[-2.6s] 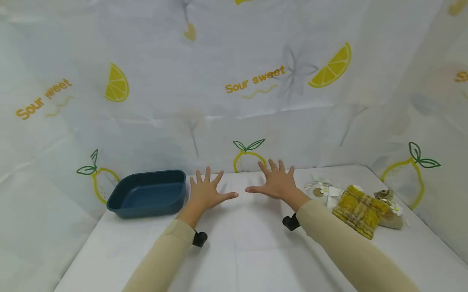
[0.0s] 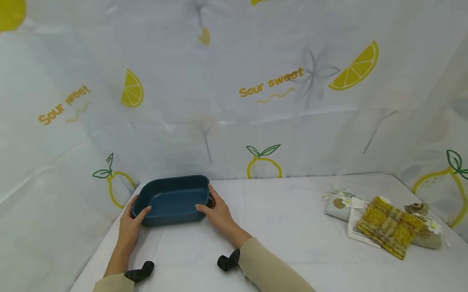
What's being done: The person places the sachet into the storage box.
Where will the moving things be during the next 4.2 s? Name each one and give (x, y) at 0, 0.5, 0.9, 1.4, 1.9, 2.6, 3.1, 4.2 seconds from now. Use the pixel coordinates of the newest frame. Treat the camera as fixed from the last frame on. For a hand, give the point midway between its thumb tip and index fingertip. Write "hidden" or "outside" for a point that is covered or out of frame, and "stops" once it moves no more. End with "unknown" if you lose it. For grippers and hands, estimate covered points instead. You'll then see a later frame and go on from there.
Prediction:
dark teal storage box: (172, 200) (183, 200) (189, 200) (201, 199) (219, 201) (247, 202) (262, 199) (266, 199)
left hand: (146, 201) (158, 201) (165, 201) (176, 201) (194, 201) (220, 201) (236, 200) (241, 201)
right hand: (208, 194) (220, 195) (226, 195) (238, 196) (257, 198) (287, 200) (303, 198) (308, 198)

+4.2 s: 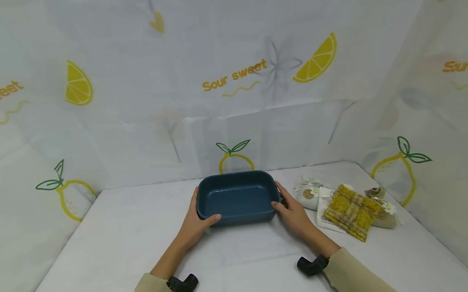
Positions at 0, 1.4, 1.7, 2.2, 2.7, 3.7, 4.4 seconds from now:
yellow plaid sachet: (352, 212) (349, 209) (348, 208) (351, 208) (350, 208) (292, 190) (252, 186)
right hand: (280, 192) (338, 203) (339, 202) (342, 201) (341, 201) (284, 183) (245, 180)

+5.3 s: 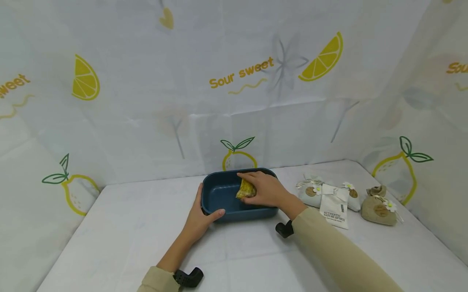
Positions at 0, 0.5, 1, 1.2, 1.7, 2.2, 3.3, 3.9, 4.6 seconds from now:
flat white printed sachet: (334, 205) (334, 205) (334, 205) (334, 205) (334, 205) (335, 204) (337, 205) (324, 200) (269, 188)
right hand: (245, 188) (247, 188) (285, 186) (302, 187) (330, 201) (329, 205) (334, 199) (324, 189) (265, 177)

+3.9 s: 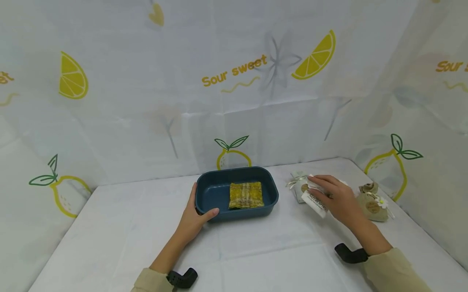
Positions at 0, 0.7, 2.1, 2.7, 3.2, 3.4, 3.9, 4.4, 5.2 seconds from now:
flat white printed sachet: (317, 199) (262, 188) (254, 187) stops
pale drawstring sachet with flower: (301, 189) (301, 189) (301, 189) (301, 189) (301, 189) (301, 189) (304, 188) (303, 184) (281, 176)
right hand: (317, 187) (260, 175) (266, 179) (298, 175) (300, 184) (299, 186) (303, 189) (301, 183) (277, 177)

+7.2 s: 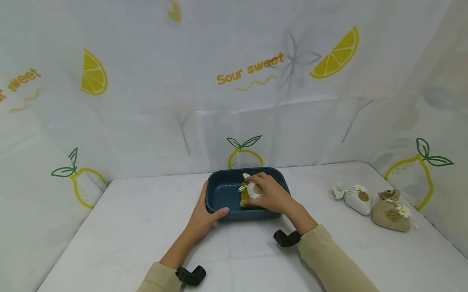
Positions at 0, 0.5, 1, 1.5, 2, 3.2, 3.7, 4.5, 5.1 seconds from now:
pale drawstring sachet with flower: (254, 189) (258, 198) stops
pale drawstring sachet with flower: (358, 200) (358, 200) (358, 200) (358, 200) (358, 200) (340, 196) (343, 197) (323, 189) (294, 184)
right hand: (250, 192) (268, 175) (314, 170) (350, 175) (349, 186) (336, 192) (340, 195) (317, 187) (287, 184)

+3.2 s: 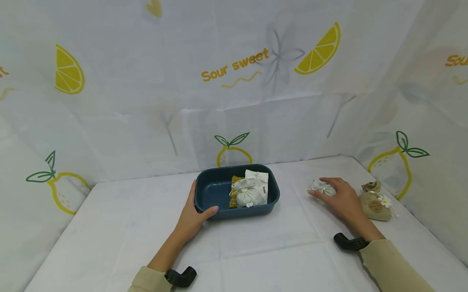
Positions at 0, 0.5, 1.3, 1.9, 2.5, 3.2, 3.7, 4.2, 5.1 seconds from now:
pale drawstring sachet with flower: (327, 190) (329, 191) (310, 184) (282, 180) (234, 188) (213, 195) (220, 198) stops
right hand: (323, 187) (327, 190) (304, 182) (275, 181) (227, 191) (207, 196) (224, 178) (277, 163) (351, 180)

